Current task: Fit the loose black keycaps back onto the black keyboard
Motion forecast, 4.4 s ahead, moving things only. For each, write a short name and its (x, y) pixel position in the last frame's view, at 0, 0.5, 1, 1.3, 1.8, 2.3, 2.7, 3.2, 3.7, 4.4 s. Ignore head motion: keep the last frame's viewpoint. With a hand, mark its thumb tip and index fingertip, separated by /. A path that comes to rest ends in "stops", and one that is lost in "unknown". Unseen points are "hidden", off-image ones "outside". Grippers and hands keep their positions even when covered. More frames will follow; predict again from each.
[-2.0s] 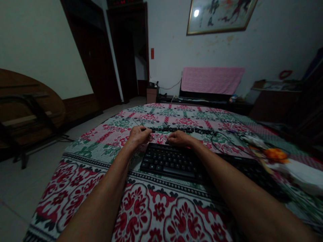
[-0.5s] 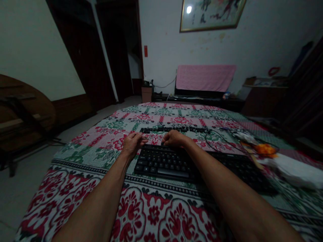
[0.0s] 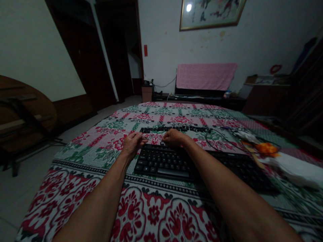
right hand: (164, 142)/(166, 145) (162, 145)/(159, 146) (160, 142)/(163, 145) (163, 143)/(165, 145) (165, 143)/(166, 145) (166, 143)/(166, 145) (167, 144)/(166, 145) (166, 143)/(168, 145) (165, 142)/(167, 145) (166, 144)/(164, 145)

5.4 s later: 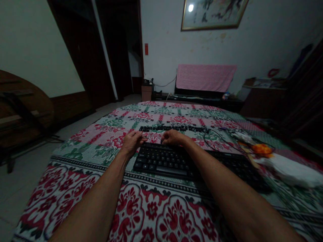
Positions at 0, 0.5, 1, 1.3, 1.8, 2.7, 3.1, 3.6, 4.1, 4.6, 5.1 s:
black keyboard: (190, 165) (190, 165) (190, 165) (190, 165) (190, 165) (191, 166) (191, 166) (189, 165) (185, 163) (180, 159) (180, 160)
small screwdriver: (134, 134) (134, 134) (134, 134) (134, 134) (134, 134) (151, 139) (153, 138) (157, 138) (154, 137) (150, 136) (150, 136)
black keycap: (163, 140) (157, 136) (153, 129) (152, 128) (152, 128) hidden hidden hidden hidden hidden hidden
left hand: (143, 132)/(141, 134) (142, 131)/(140, 133) (142, 131)/(140, 133) (142, 131)/(141, 133) (143, 131)/(141, 133) (157, 138)/(155, 137) (164, 142)/(160, 142) (164, 143)/(161, 145) (159, 141)/(157, 143) (154, 139)/(152, 140) (154, 141)/(153, 144)
right hand: (164, 144)/(162, 143) (160, 137)/(158, 138) (155, 131)/(154, 131) (153, 131)/(152, 131) (152, 131)/(153, 131) (180, 144)/(179, 149) (179, 145)/(178, 149) (178, 148)/(176, 150) (175, 145)/(174, 149) (169, 142)/(169, 147) (169, 143)/(169, 148)

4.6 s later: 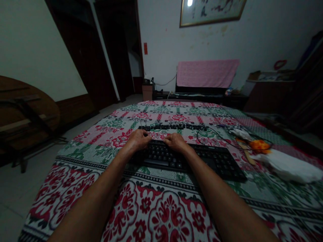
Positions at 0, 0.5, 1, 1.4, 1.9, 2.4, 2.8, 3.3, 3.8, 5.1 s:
small screwdriver: (146, 135) (146, 136) (150, 139) (144, 135) (138, 131) (142, 130) (139, 129) (132, 129) stops
black keycap: hidden hidden hidden hidden hidden (151, 141) (156, 139) (158, 136) (157, 136) (151, 128)
left hand: (149, 138)/(148, 139) (150, 140)/(149, 143) (151, 140)/(150, 142) (147, 140)/(147, 142) (145, 136)/(145, 133) (149, 135)/(149, 131) (147, 134)/(145, 130) (138, 130)/(136, 127) (134, 131)/(131, 129) (135, 130)/(132, 129)
right hand: (165, 141)/(165, 145) (165, 142)/(165, 146) (165, 142)/(164, 145) (165, 142)/(165, 146) (162, 140)/(159, 140) (155, 143)/(151, 142) (158, 141)/(157, 143) (161, 138)/(159, 139) (158, 138)/(161, 139) (154, 131)/(153, 131)

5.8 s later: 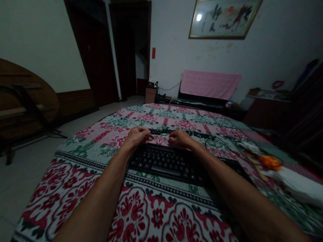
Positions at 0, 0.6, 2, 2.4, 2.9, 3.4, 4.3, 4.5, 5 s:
small screwdriver: (145, 132) (159, 136) (153, 133) (159, 134) (160, 135) (161, 134) (130, 132) (127, 133) (128, 135)
black keycap: hidden hidden hidden (167, 148) (168, 147) (171, 145) (174, 139) (169, 135) (163, 132)
left hand: (151, 132)/(148, 131) (166, 142)/(163, 143) (160, 138)/(160, 140) (165, 138)/(165, 139) (167, 137)/(166, 139) (171, 134)/(167, 135) (139, 130)/(137, 133) (135, 131)/(134, 133) (135, 132)/(135, 134)
right hand: (171, 139)/(171, 141) (180, 149)/(177, 151) (179, 149)/(177, 152) (169, 152)/(166, 149) (170, 151)/(167, 150) (173, 150)/(169, 147) (173, 143)/(173, 144) (169, 139)/(168, 140) (164, 135)/(164, 135)

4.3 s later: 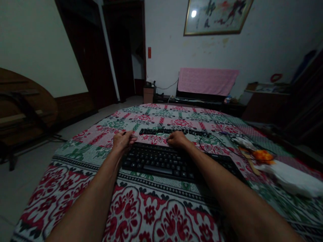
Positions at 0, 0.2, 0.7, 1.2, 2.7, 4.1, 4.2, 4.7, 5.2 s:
small screwdriver: (124, 134) (122, 135) (122, 136) (122, 136) (123, 137) (122, 139) (122, 139) (124, 135) (143, 136)
black keycap: (169, 138) (164, 135) (158, 131) (159, 132) (159, 132) hidden hidden hidden hidden
left hand: (133, 131)/(132, 134) (129, 132)/(129, 135) (130, 133)/(129, 135) (130, 132)/(130, 135) (131, 133)/(131, 135) (131, 136)/(130, 137) (132, 136)/(130, 137) (133, 133)/(132, 134) (150, 134)/(146, 136)
right hand: (168, 142)/(168, 143) (164, 138)/(164, 139) (159, 134)/(159, 135) (159, 134)/(160, 135) (160, 134)/(161, 135) (189, 150)/(185, 149) (189, 150)/(185, 149) (189, 149)/(184, 150) (184, 147)/(180, 146)

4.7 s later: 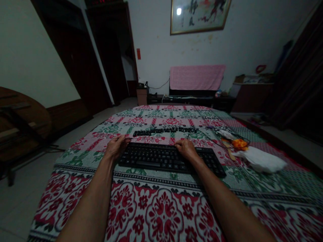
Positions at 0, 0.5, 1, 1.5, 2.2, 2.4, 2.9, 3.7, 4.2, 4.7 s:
small screwdriver: (118, 139) (134, 138) (145, 141) (148, 141) (145, 140) (146, 140) (140, 139) (149, 139) (151, 139) (152, 139)
left hand: (126, 136)/(126, 137) (140, 135)/(137, 137) (151, 141)/(148, 144) (152, 142)/(150, 143) (149, 142)/(149, 143) (149, 142)/(148, 143) (147, 139)/(146, 140) (156, 139)/(154, 140) (158, 138)/(156, 139) (161, 138)/(158, 138)
right hand: (177, 145)/(174, 146) (172, 144)/(169, 143) (170, 146)/(168, 147) (170, 147)/(168, 148) (165, 166)/(166, 145) (165, 174)/(165, 144) unknown

